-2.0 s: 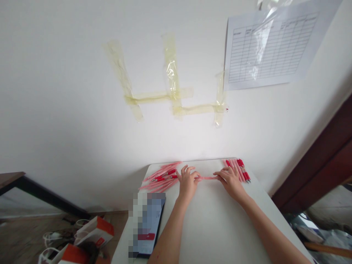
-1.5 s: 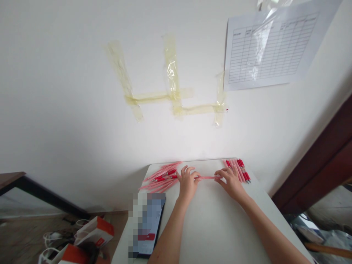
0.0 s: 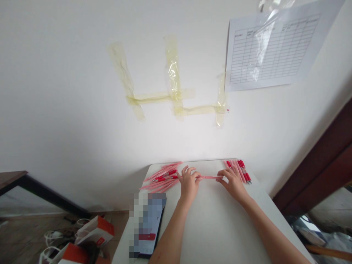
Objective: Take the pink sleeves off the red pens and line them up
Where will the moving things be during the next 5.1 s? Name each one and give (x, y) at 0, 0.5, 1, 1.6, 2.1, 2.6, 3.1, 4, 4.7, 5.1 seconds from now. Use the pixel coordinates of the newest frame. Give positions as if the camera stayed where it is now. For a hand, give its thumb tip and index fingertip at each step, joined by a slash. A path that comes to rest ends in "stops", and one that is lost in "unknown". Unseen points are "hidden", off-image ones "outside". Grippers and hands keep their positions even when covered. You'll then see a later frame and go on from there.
right hand: (217, 178)/(218, 177) (216, 179)/(217, 175) (219, 176)/(218, 179) (219, 176)/(217, 174) (218, 178)/(218, 173) (218, 177)/(218, 174) (219, 176)/(218, 174) (219, 176)/(219, 171) (220, 175)/(219, 175) (222, 173)/(222, 171)

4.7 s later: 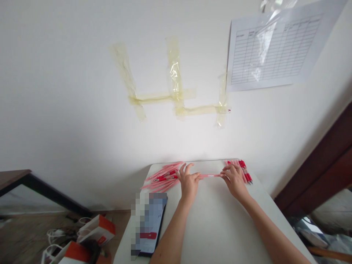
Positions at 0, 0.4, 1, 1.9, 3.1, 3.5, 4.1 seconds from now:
pink-sleeved pen: (211, 175) (212, 174) (212, 175) (235, 181) stops
left hand: (200, 177)/(202, 176) (201, 177)/(201, 176) (201, 177)/(202, 178) (203, 176)/(202, 176) (205, 182)/(205, 177) (206, 187)/(206, 179) (206, 187)/(206, 179)
right hand: (220, 175)/(220, 175) (223, 173)/(222, 172) (223, 172)/(224, 172) (240, 166)/(242, 173) stops

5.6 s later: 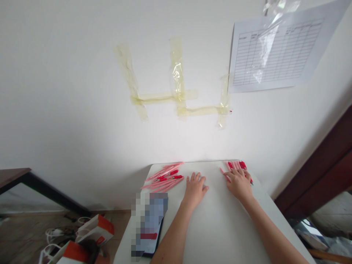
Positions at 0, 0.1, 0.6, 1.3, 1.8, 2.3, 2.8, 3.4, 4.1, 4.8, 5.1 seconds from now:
red pen barrel: (171, 177) (171, 177) (171, 177) (171, 177) (171, 177) (171, 177) (170, 178) (198, 178) (201, 181) (201, 179) (204, 179)
red pen end piece: hidden hidden hidden hidden hidden hidden hidden (206, 177) (213, 179) (217, 180) (219, 178)
left hand: (208, 188)/(206, 180) (208, 188)/(206, 180) (207, 188)/(206, 179) (207, 188)/(206, 180) (200, 182)/(201, 177) (175, 174)/(177, 173) (175, 173)/(176, 171) (202, 179)/(206, 176) (202, 184)/(203, 181) (201, 181)/(203, 179) (205, 181)/(208, 178)
right hand: (228, 176)/(225, 175) (228, 177)/(225, 175) (229, 174)/(226, 174) (226, 174)/(222, 170) (215, 182)/(209, 178) (215, 182)/(209, 179) (216, 182)/(209, 178) (216, 181)/(212, 177) (218, 179)/(216, 180) stops

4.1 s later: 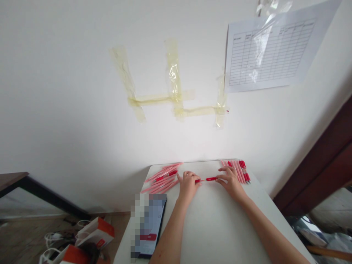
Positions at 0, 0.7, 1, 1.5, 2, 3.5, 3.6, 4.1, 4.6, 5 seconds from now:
left hand: (201, 184)/(202, 180) (200, 181)/(202, 178) (204, 180)/(207, 177) (198, 179)/(204, 180) stops

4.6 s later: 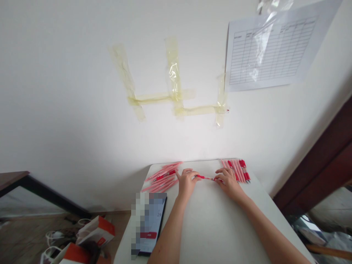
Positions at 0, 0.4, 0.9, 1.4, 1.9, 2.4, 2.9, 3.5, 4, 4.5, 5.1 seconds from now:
red pen barrel: (199, 177) (197, 176) (190, 173) (191, 173) (193, 173) (199, 176) (190, 171) (192, 173) stops
thin red ink refill: hidden (207, 177) (200, 172) (200, 171) (202, 172) (209, 177) (211, 171) (217, 171) (220, 173) stops
left hand: (199, 176)/(201, 176) (199, 177)/(201, 176) (191, 173)/(192, 171) (193, 173)/(193, 172) (195, 173)/(195, 172) (201, 178)/(202, 176) (190, 171)/(192, 170) (193, 173)/(193, 172) stops
right hand: (216, 180)/(215, 180) (217, 181)/(217, 179) (219, 178)/(220, 176) (218, 178)/(219, 177) (218, 177)/(219, 174) (217, 178)/(215, 177) (221, 175)/(221, 176) (229, 174)/(228, 175) (232, 174)/(232, 175) (235, 175)/(235, 176) (229, 176)/(232, 179)

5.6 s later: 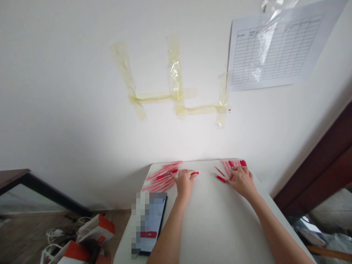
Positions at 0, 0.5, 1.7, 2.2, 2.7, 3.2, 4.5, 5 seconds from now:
red pen barrel: (194, 173) (197, 175) (208, 180) (207, 178) (210, 180) (210, 180) (197, 174) (198, 174)
left hand: (196, 174)/(196, 173) (199, 175)/(200, 173) (205, 180)/(208, 181) (200, 179)/(205, 181) (203, 181)/(208, 184) (203, 180)/(207, 184) (196, 176)/(195, 176) (197, 175)/(195, 176)
right hand: (228, 178)/(231, 180) (222, 176)/(222, 174) (215, 180)/(214, 182) (214, 179)/(212, 177) (213, 180)/(214, 183) (213, 179)/(214, 181) (228, 172)/(226, 171) (223, 178)/(225, 178)

